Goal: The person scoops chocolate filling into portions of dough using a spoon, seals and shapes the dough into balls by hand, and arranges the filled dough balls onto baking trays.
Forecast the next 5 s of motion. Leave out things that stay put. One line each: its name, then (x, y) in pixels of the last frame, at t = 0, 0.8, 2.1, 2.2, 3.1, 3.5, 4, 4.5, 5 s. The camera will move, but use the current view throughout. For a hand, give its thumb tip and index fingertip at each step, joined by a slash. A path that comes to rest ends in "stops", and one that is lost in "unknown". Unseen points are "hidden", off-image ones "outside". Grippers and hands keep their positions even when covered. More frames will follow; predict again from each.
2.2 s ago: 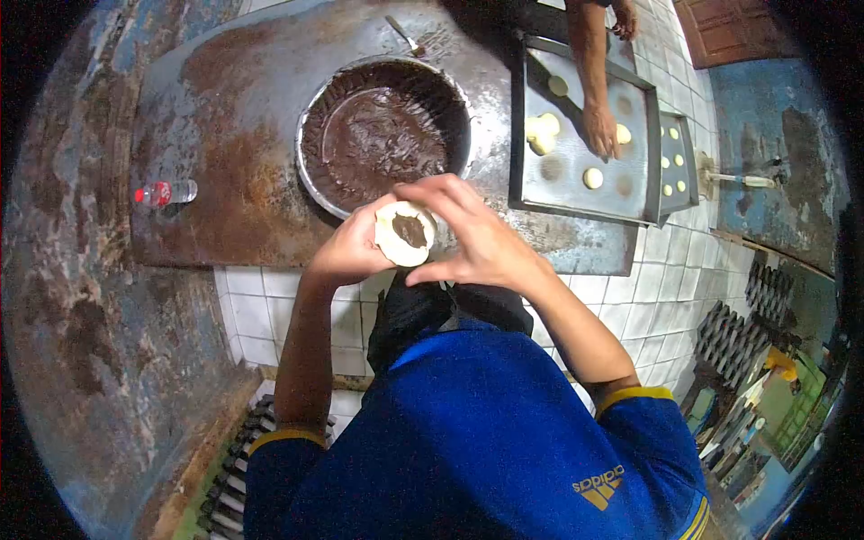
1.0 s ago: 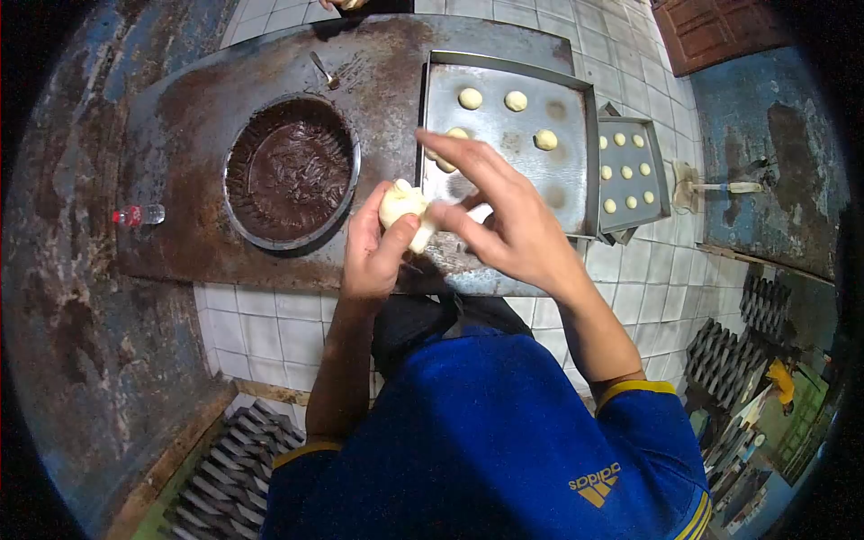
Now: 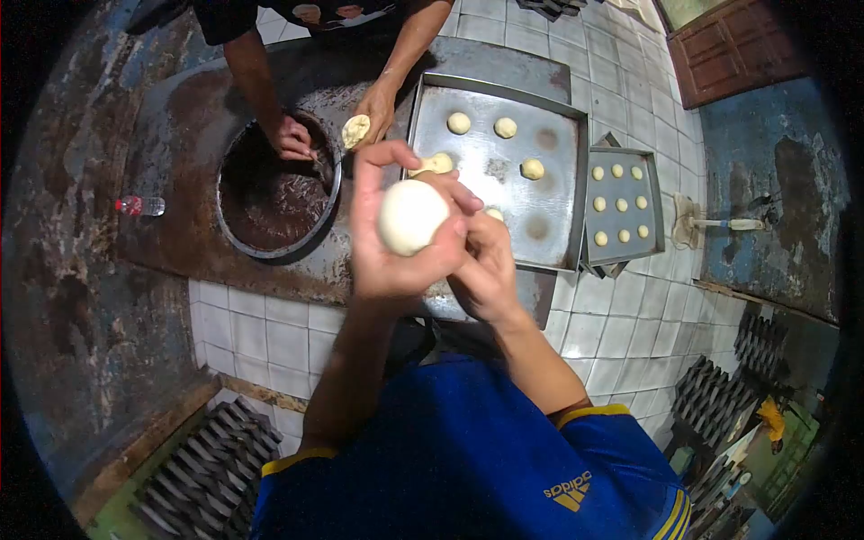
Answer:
pale dough ball: (413, 217) (446, 211) (433, 214) stops
pale dough ball: (533, 169) (533, 169) (529, 168) (529, 168) (297, 212) (251, 258) (236, 271) (205, 277) (206, 287)
metal spoon: hidden hidden (377, 282) (377, 282) (377, 282) (363, 282) (346, 282) (300, 191) (310, 224)
left hand: (472, 227)/(424, 162) (432, 222)/(409, 179) (338, 288)/(319, 273) (339, 281)/(323, 266) (256, 184)/(284, 190) (253, 228)/(257, 212) (240, 275)/(229, 256) (209, 278)/(195, 265) (208, 288)/(196, 272)
right hand: (438, 242)/(433, 204) (434, 212)/(433, 193) (502, 169)/(506, 151) (528, 176)/(528, 156) (286, 179)/(290, 189) (201, 231)/(214, 233) (351, 289)/(351, 279) (305, 198)/(306, 198) (312, 210)/(321, 207)

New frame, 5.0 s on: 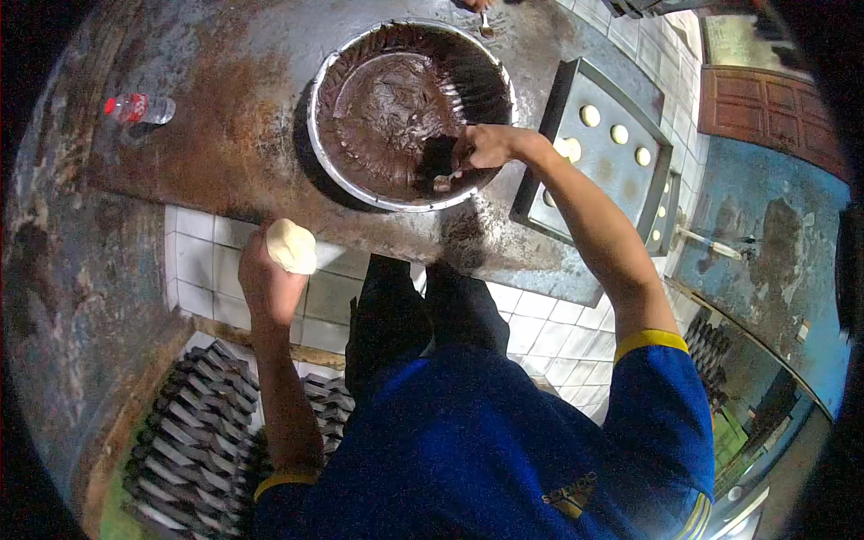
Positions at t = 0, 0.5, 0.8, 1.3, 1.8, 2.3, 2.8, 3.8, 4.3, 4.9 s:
pale dough ball: (290, 246) (297, 241) (336, 223) (350, 210) (418, 218) (440, 226) (432, 211) (513, 219) (624, 227) (611, 212)
metal spoon: (450, 177) (438, 184) (387, 220) (395, 226) (456, 245) (488, 255) stops
left hand: (301, 250)/(278, 224) (309, 247)/(289, 228) (356, 235)/(337, 215) (391, 228)/(380, 208) (471, 270)/(458, 243) (481, 324)/(492, 247) (488, 300)/(492, 245) (595, 266)/(591, 229) (736, 300)/(741, 269) (686, 244)/(694, 219)
right hand: (468, 164)/(470, 161) (460, 177)/(446, 169) (431, 237)/(403, 217) (460, 278)/(441, 253) (472, 322)/(497, 229) (506, 284)/(497, 254) (505, 337)/(516, 264) (603, 318)/(625, 262) (704, 286)/(706, 252) (693, 297)/(692, 272)

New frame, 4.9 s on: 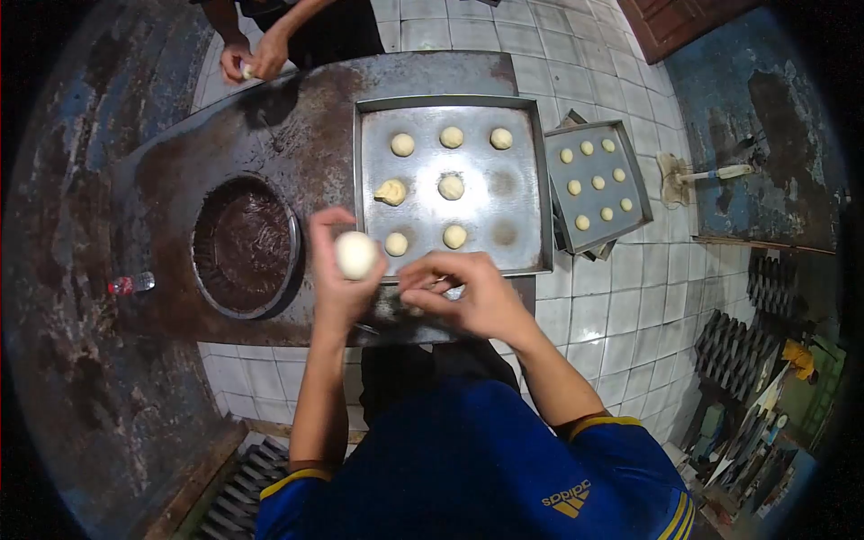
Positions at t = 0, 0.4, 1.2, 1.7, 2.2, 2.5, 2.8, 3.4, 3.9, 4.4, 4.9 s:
pale dough ball: (355, 254) (510, 232) (506, 184) stops
pale dough ball: (390, 192) (390, 192) (390, 192) (359, 214) (256, 273) (232, 296) (244, 344) (232, 344) (218, 351) (210, 344) (217, 334)
metal spoon: (354, 324) (354, 324) (354, 324) (354, 324) (354, 324) (354, 324) (333, 322) (293, 316) (260, 264) (267, 278) (198, 326)
left hand: (391, 249)/(356, 219) (517, 231)/(513, 195) (314, 324)/(299, 313) (280, 267)/(288, 258) (182, 272)/(217, 261) (175, 297)/(188, 295) (222, 336)/(228, 313) (225, 350)/(209, 336) (204, 349)/(202, 340) (203, 340)/(196, 332) (204, 331)/(198, 327)
right hand: (405, 320)/(393, 284) (511, 230)/(512, 205) (456, 164)/(462, 153) (344, 215)/(348, 207) (208, 264)/(215, 267) (177, 280)/(189, 290) (169, 337)/(182, 332) (294, 326)/(288, 313) (263, 277)/(256, 268) (265, 285)/(263, 271) (198, 328)/(194, 324)

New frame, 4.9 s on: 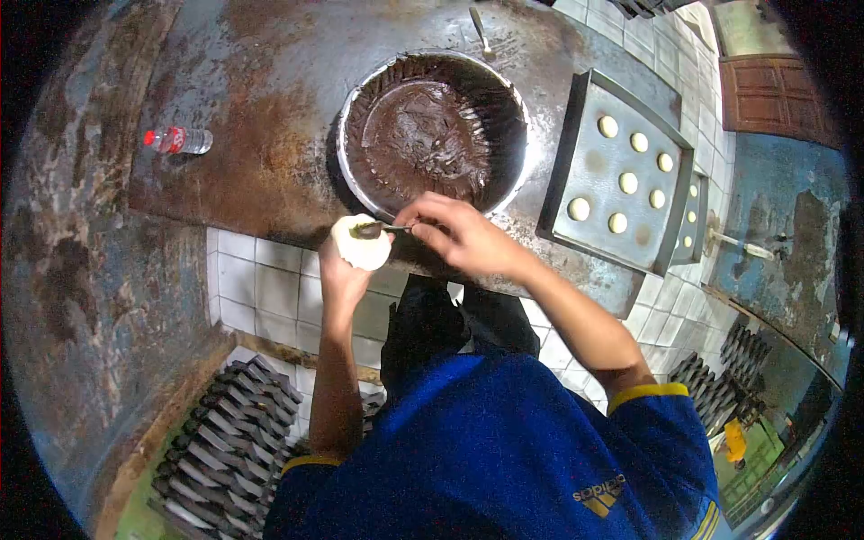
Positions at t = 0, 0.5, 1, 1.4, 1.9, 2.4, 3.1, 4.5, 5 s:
pale dough ball: (362, 242) (383, 226) (466, 276) (464, 283) (470, 279) (548, 281) (739, 284) (658, 236) (679, 256)
metal spoon: (387, 228) (484, 253) hidden hidden hidden hidden hidden (516, 270) (516, 270)
left hand: (385, 238)/(370, 229) (401, 231)/(382, 212) (467, 292)/(468, 247) (468, 305)/(471, 252) (474, 280)/(482, 246) (536, 275)/(534, 245) (747, 292)/(751, 271) (568, 258)/(558, 231) (452, 400)/(439, 395)
right hand: (418, 235)/(405, 227) (495, 270)/(496, 256) (468, 303)/(475, 243) (470, 297)/(476, 260) (483, 317)/(502, 236) (565, 291)/(567, 249) (718, 274)/(715, 247) (650, 241)/(654, 217) (663, 266)/(661, 256)

